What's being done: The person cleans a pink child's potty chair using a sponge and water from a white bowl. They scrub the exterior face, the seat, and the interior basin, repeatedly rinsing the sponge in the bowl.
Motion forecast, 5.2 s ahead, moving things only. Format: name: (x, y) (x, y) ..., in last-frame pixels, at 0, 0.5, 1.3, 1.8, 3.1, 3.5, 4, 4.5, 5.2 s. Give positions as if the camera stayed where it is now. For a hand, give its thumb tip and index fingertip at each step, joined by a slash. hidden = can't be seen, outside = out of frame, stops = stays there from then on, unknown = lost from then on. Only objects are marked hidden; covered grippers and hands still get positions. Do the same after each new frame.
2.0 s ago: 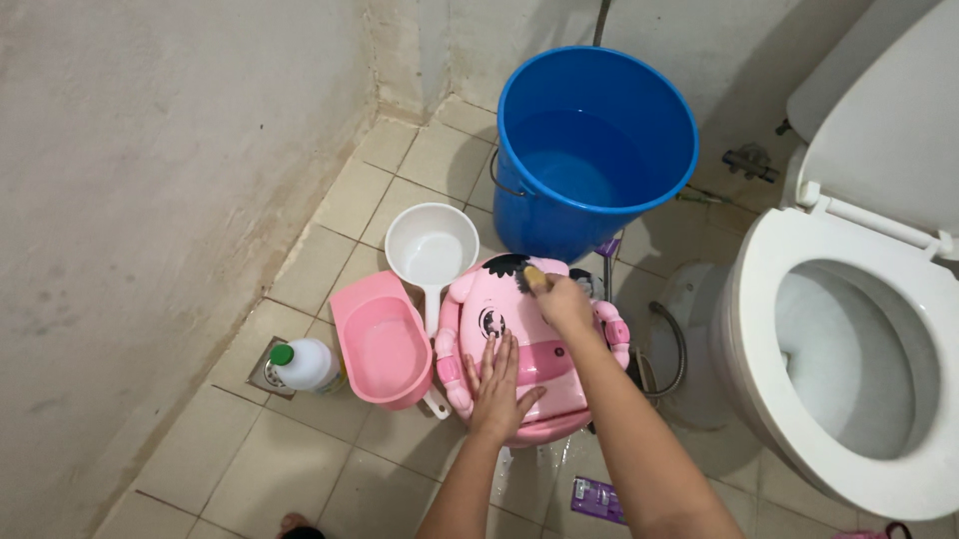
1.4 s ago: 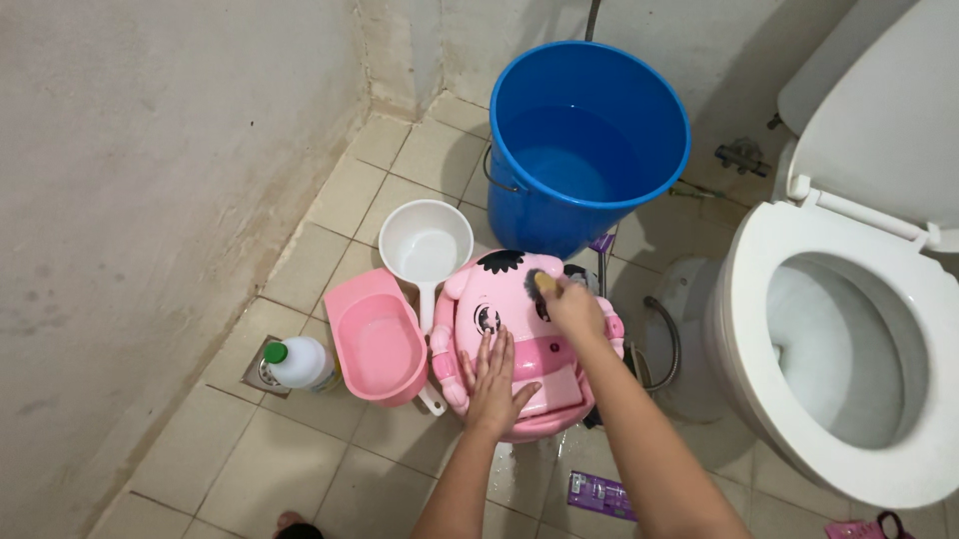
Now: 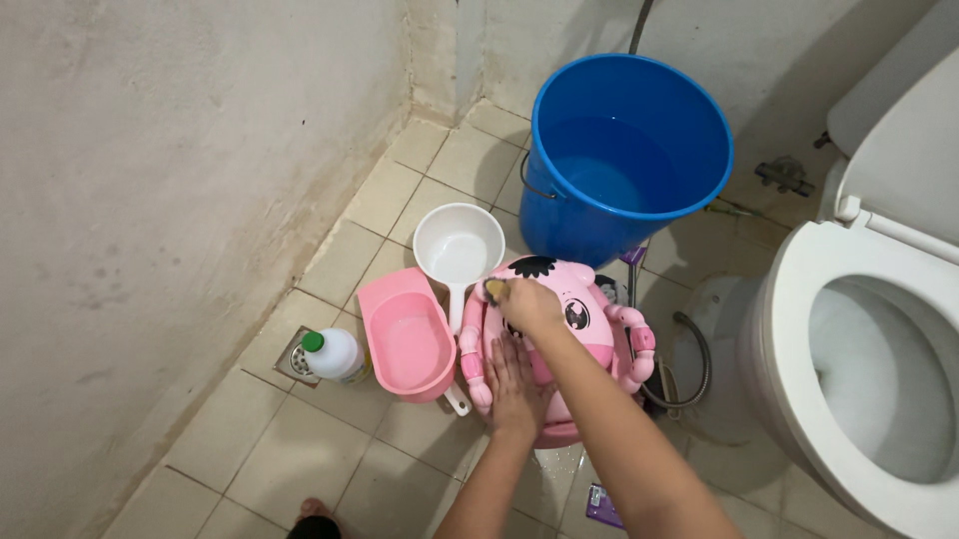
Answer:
yellow-handled scrubbing sponge: (496, 289) (508, 302) (500, 285) (492, 303) (500, 290) (480, 312) (487, 311) (467, 287) (492, 287)
left hand: (556, 384)/(513, 340) (515, 321)/(500, 298) (493, 286)/(497, 269) (492, 297)/(490, 290) (498, 287)/(498, 274) (473, 311)/(479, 296) (485, 303)/(482, 299) (472, 279)/(467, 273) (488, 277)/(486, 281)
right hand: (498, 295)/(507, 297) (522, 327)/(509, 310) (548, 345)/(569, 309) (537, 399)/(563, 307) stops

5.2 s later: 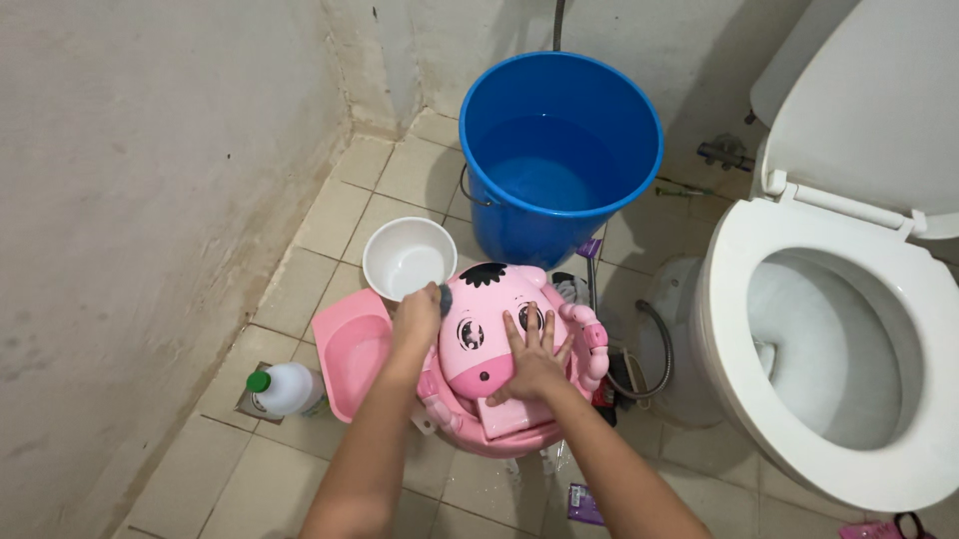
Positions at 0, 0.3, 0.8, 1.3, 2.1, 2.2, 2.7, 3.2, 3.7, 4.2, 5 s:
yellow-handled scrubbing sponge: (442, 299) (454, 277) (461, 301) (461, 309) (461, 298) (463, 307) (489, 333) (456, 328) (469, 380) (469, 371) (502, 366)
left hand: (435, 291)/(436, 294) (447, 269)/(450, 271) (457, 296)/(459, 292) (452, 306)/(452, 303) (451, 301)/(447, 284) (454, 309)/(452, 291) (485, 353)/(486, 318) (450, 335)/(447, 315) (468, 398)/(463, 369) (464, 385)/(460, 356) (512, 394)/(494, 352)
right hand: (493, 410)/(509, 310) (494, 409)/(510, 310) (491, 408)/(509, 309) (492, 408)/(509, 310) (492, 407)/(510, 310) (491, 406)/(514, 309) (496, 400)/(524, 310) (491, 401)/(525, 319) (513, 414)/(508, 375) (502, 438)/(502, 395) (514, 387)/(509, 371)

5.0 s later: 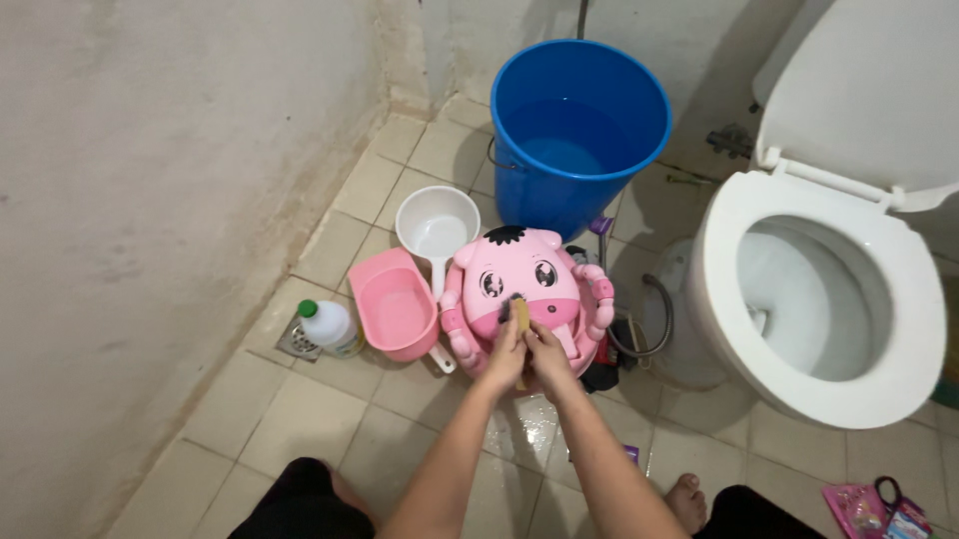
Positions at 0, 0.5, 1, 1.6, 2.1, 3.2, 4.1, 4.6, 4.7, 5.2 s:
yellow-handled scrubbing sponge: (517, 314) (479, 328) (441, 299) (452, 337) (450, 329) (473, 366) (562, 326) (569, 321) (568, 321) (590, 307)
left hand: (525, 338)/(511, 299) (440, 322)/(433, 304) (443, 323)/(450, 316) (449, 341)/(445, 309) (435, 324)/(448, 320) (459, 328)/(455, 323) (493, 334)/(466, 308) (499, 321)/(463, 306) (499, 319)/(475, 307) (488, 310)/(478, 306)
right hand: (527, 332)/(522, 321) (492, 340)/(496, 325) (445, 310)/(450, 299) (458, 352)/(465, 331) (455, 340)/(463, 323) (474, 384)/(487, 358) (561, 341)/(576, 327) (566, 339)/(578, 325) (564, 340)/(579, 325) (584, 321)/(591, 314)

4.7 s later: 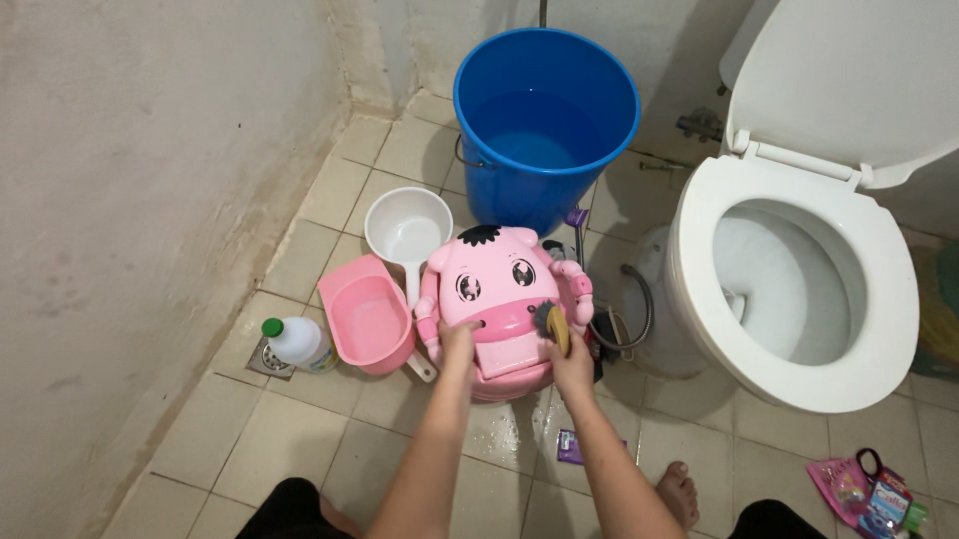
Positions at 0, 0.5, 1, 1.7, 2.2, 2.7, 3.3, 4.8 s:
pink cow-faced potty chair: (501, 311) (502, 309) (513, 325) (520, 345) (529, 337) (524, 338) (516, 336) (532, 321)
yellow-handled scrubbing sponge: (551, 322) (573, 308) (618, 274) (631, 284) (608, 319) (569, 332) (561, 335) (505, 334)
left hand: (480, 324)/(455, 312) (468, 316)/(459, 311) (490, 320)/(463, 298) (458, 312)/(452, 307) (434, 285)/(445, 289) (508, 294)/(418, 290) (480, 324)/(390, 297) (425, 251)/(413, 213)
right hand: (549, 342)/(563, 325) (568, 324)/(574, 315) (612, 296)/(618, 284) (629, 307)/(619, 307) (587, 351)/(593, 345) (561, 366)/(559, 355) (574, 350)/(576, 324) (507, 354)/(510, 345)

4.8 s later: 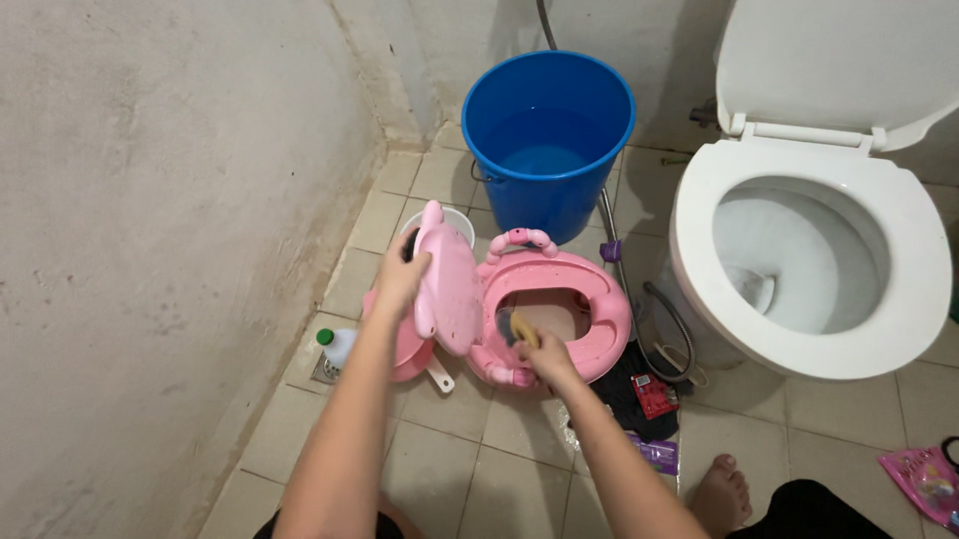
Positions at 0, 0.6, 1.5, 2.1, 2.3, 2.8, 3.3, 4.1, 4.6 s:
pink cow-faced potty chair: (532, 308) (526, 303) (522, 292) (515, 289) (516, 290) (507, 284) (496, 279) (500, 285) (492, 282)
yellow-handled scrubbing sponge: (515, 326) (463, 294) (466, 301) (470, 288) (468, 265) (514, 290) (586, 303) (564, 284) (506, 260)
left hand: (428, 254)/(418, 224) (433, 286)/(420, 246) (423, 282)/(408, 243) (423, 276)/(402, 237) (421, 272)/(397, 232) (434, 234)/(422, 205) (414, 213)/(397, 186) (481, 335)/(480, 340) (482, 327)/(473, 338)
right hand: (518, 344)/(522, 336) (478, 306)/(473, 298) (477, 309)/(470, 311) (481, 296)/(476, 293) (478, 273)/(474, 269) (521, 305)/(519, 295) (592, 315)/(602, 304) (575, 287)/(583, 278) (509, 262)/(515, 256)

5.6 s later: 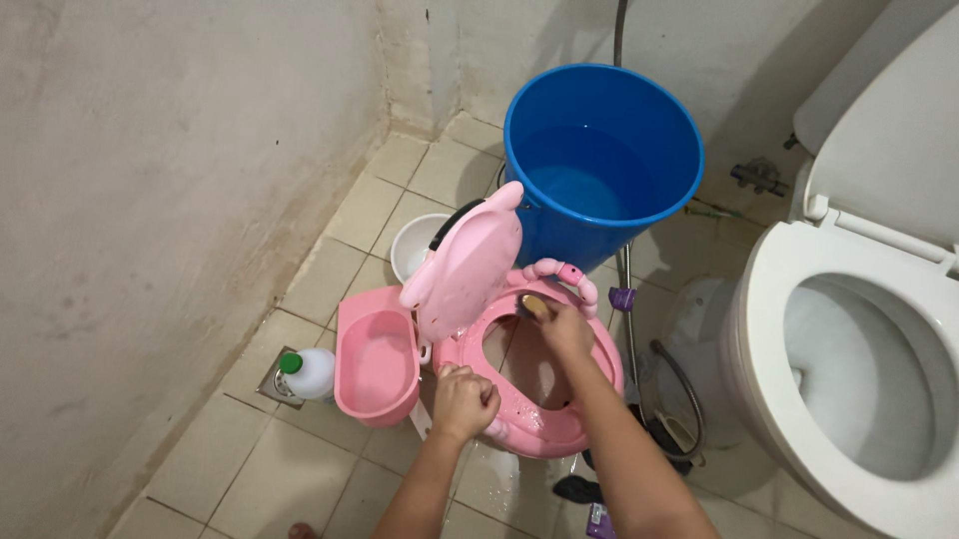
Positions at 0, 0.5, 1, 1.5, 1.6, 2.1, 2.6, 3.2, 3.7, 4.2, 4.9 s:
yellow-handled scrubbing sponge: (532, 307) (588, 350) (593, 366) (589, 398) (589, 399) (588, 373) (551, 309) (578, 366) (501, 317) (476, 396) (462, 349)
left hand: (495, 390)/(481, 404) (495, 388)/(484, 402) (496, 384)/(484, 400) (484, 349)/(476, 356) (479, 345)/(472, 340) (476, 388)/(447, 346) (477, 385)/(458, 341) (463, 386)/(455, 339) (454, 381)/(448, 338) (452, 376)/(438, 334) (445, 358)/(437, 331)
right hand: (539, 312)/(543, 304) (595, 360)/(605, 352) (602, 374)/(607, 367) (590, 402)/(603, 409) (592, 405)/(602, 412) (590, 378)/(601, 367) (552, 312)/(556, 304) (580, 373)/(589, 365) (499, 314)/(504, 311) (477, 402)/(480, 393) (467, 351)/(468, 353)

